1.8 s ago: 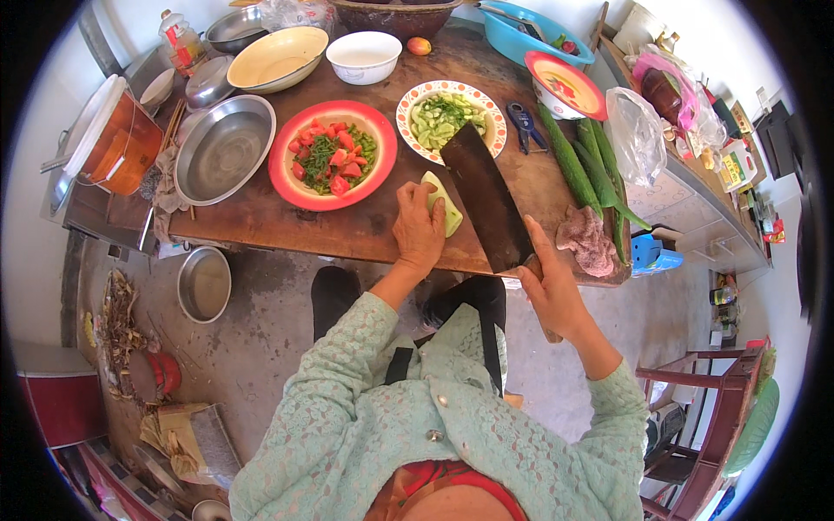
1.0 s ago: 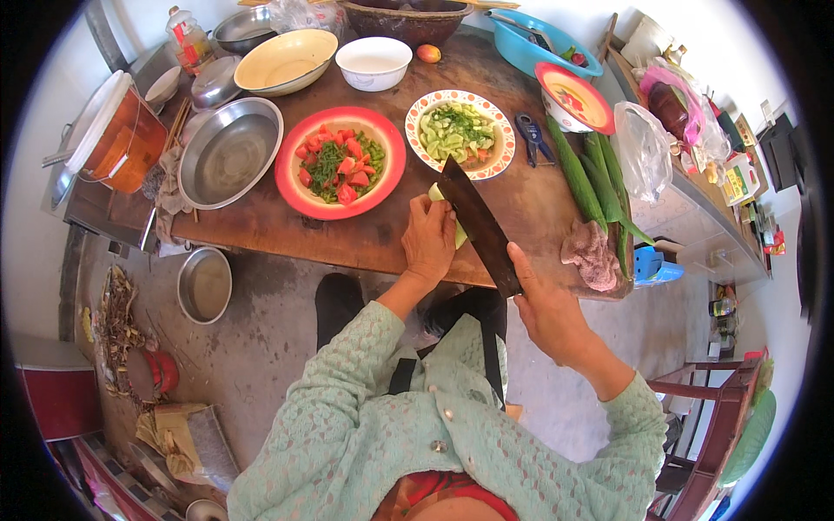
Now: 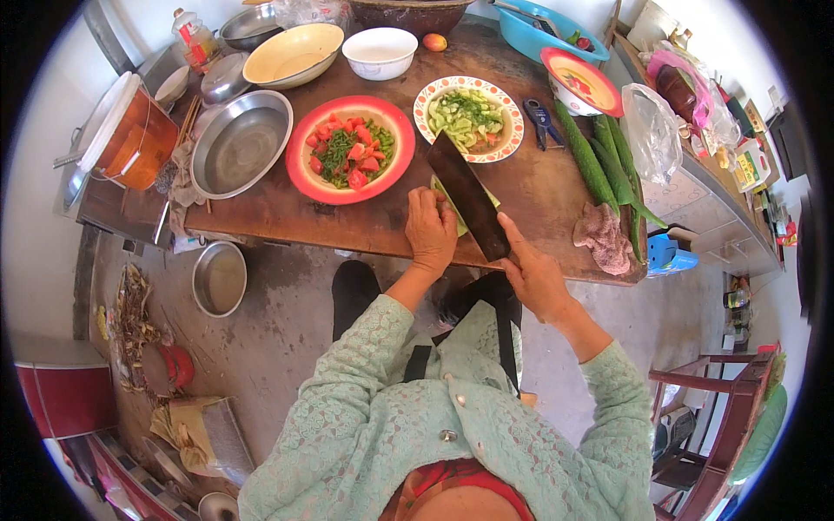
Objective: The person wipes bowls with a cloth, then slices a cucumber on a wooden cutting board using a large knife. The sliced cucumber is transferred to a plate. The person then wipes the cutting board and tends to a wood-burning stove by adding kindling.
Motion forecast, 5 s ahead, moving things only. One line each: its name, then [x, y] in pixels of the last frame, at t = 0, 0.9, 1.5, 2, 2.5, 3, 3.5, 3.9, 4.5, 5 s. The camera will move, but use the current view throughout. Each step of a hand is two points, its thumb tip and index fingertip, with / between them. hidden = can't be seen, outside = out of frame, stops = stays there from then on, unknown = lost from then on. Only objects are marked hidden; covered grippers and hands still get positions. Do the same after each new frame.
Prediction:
large cleaver with wooden handle: [472, 201] [546, 223] [533, 239] [533, 241] [532, 239] [536, 237] [532, 233] [529, 230] [590, 181] [574, 212]
red-rimmed plate of tomatoes and greens: [349, 150] [350, 148] [352, 128] stops
peeled cucumber half: [451, 211] [444, 207] [444, 207] [444, 211] [443, 213] [436, 196] [367, 164] [369, 163] [405, 192] [399, 194]
left hand: [445, 204]/[439, 198] [360, 190]/[358, 192] [340, 167]/[340, 162] [420, 211]/[427, 182] [434, 232]/[442, 195] [438, 217]/[430, 181] [390, 179]/[346, 143] [385, 184]/[354, 151] [433, 211]/[429, 172] [478, 192]/[485, 184]
right hand: [507, 263]/[511, 210] [542, 284]/[557, 254] [532, 302]/[546, 269] [531, 301]/[545, 272] [530, 293]/[545, 265] [533, 290]/[546, 265] [535, 287]/[547, 260] [532, 288]/[543, 260] [564, 256]/[574, 232] [556, 276]/[569, 253]

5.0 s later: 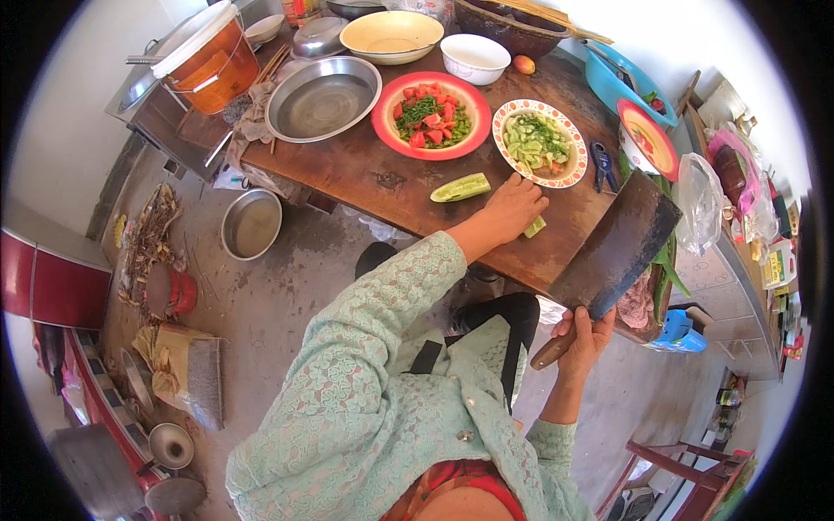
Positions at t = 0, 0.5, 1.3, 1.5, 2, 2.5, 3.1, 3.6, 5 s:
large cleaver with wooden handle: [612, 253] [619, 246] [577, 208] [574, 205] [590, 217] [602, 228] [624, 256] [586, 257] [562, 261]
peeled cucumber half: [530, 223] [523, 194] [491, 225] [499, 236] [495, 234] [503, 233] [519, 234] stops
left hand: [529, 212]/[538, 206] [525, 217]/[516, 194] [471, 208]/[498, 208] [482, 221]/[507, 217] [486, 237]/[502, 217] [503, 252]/[508, 215] [516, 249]/[524, 222] [512, 248]/[519, 227] [511, 247]/[517, 227]
right hand: [581, 308]/[598, 291] [582, 298]/[598, 287] [545, 275]/[563, 258] [540, 273]/[559, 257] [549, 283]/[568, 267] [560, 290]/[579, 276] [586, 310]/[605, 297] [588, 323]/[618, 274] [581, 326]/[588, 270]

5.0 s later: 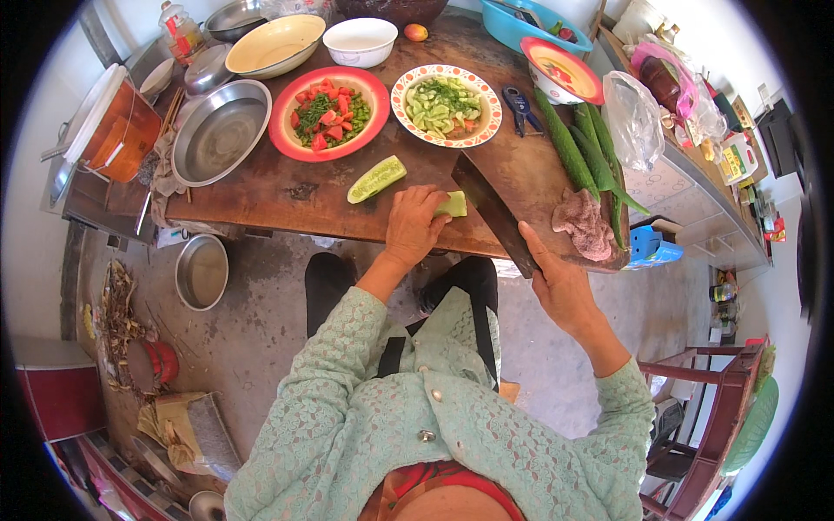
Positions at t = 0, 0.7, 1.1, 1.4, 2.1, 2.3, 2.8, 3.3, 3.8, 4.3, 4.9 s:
large cleaver with wooden handle: [499, 219] [496, 222] [493, 219] [493, 219] [488, 217] [487, 217] [494, 212] [480, 215] [491, 214] [480, 218] [481, 215]
right hand: [540, 278]/[529, 221] [540, 279]/[524, 223] [536, 274]/[519, 218] [535, 269]/[521, 216] [538, 275]/[517, 223] [537, 271]/[514, 224] [539, 274]/[526, 216] [526, 285]/[507, 233] [533, 277]/[524, 220] [523, 279]/[508, 227] [530, 273]/[511, 223]

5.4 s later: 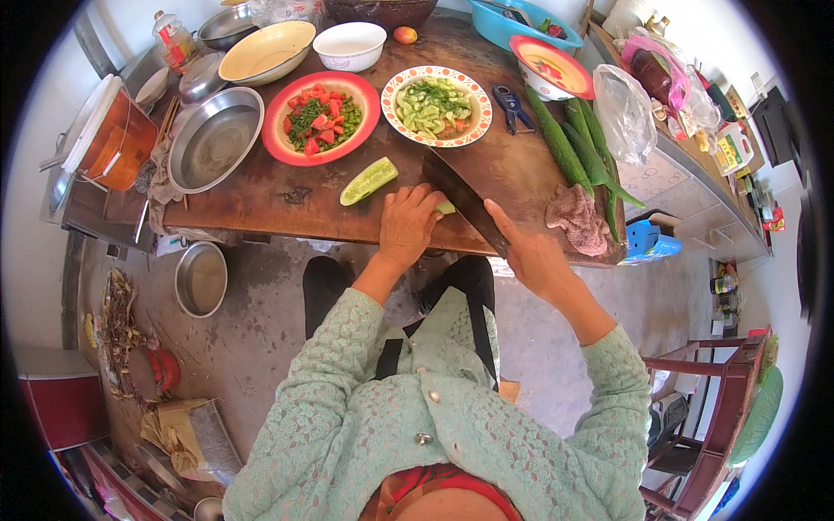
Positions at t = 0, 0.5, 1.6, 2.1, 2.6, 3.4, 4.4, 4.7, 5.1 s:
large cleaver with wooden handle: [468, 203] [466, 206] [449, 206] [464, 200] [459, 204] [473, 206] [457, 211] [454, 208] [464, 207]
right hand: [513, 251]/[495, 199] [514, 267]/[495, 213] [497, 284]/[477, 234] [522, 264]/[498, 216] [520, 263]/[494, 220] [515, 268]/[501, 212] [511, 279]/[491, 229] [501, 276]/[487, 226] [512, 273]/[499, 214]

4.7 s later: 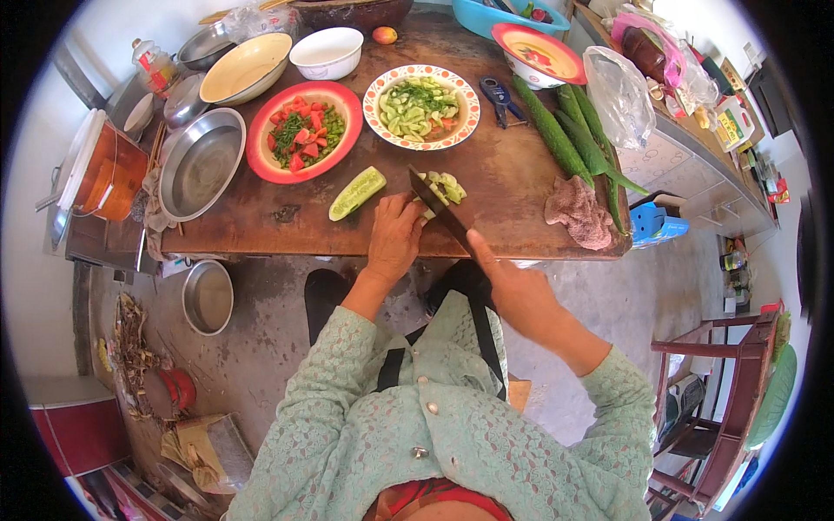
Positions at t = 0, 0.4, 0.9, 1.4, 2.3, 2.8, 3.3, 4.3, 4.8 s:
large cleaver with wooden handle: [443, 214] [453, 212] [456, 208] [446, 214] [437, 209] [441, 218] [463, 206] [440, 221] [452, 207]
right hand: [499, 279]/[478, 230] [509, 276]/[489, 217] [507, 266]/[485, 209] [511, 277]/[483, 228] [495, 284]/[473, 232] [506, 271]/[475, 228] [513, 269]/[495, 208] [503, 274]/[471, 229] [508, 266]/[487, 206]

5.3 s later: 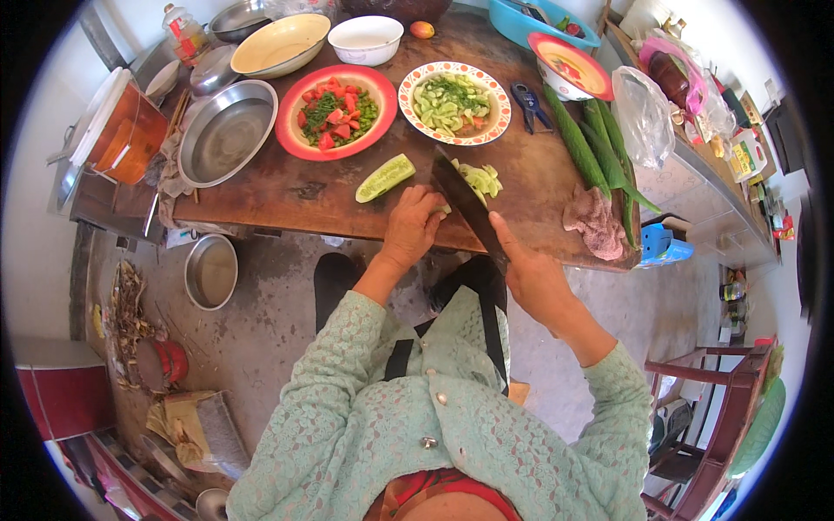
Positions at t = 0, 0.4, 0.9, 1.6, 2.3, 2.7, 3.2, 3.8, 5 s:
large cleaver with wooden handle: [468, 207] [466, 215] [481, 208] [479, 211] [466, 216] [460, 217] [464, 221] [466, 211] [479, 231]
peeled cucumber half: [443, 208] [444, 209] [444, 206] [443, 207] [443, 208] [441, 209] [439, 211] [437, 208] [483, 180]
left hand: [439, 215]/[442, 201] [439, 215]/[440, 202] [438, 213]/[441, 202] [438, 214]/[439, 204] [437, 213]/[440, 206] [433, 214]/[436, 208] [433, 212]/[435, 206] [428, 211]/[431, 205] [399, 193]/[388, 164]
right hand: [518, 268]/[501, 211] [522, 282]/[499, 228] [524, 271]/[515, 208] [525, 277]/[515, 215] [516, 289]/[501, 232] [510, 295]/[492, 235] [517, 288]/[496, 232] [524, 278]/[505, 221] [520, 283]/[510, 223]

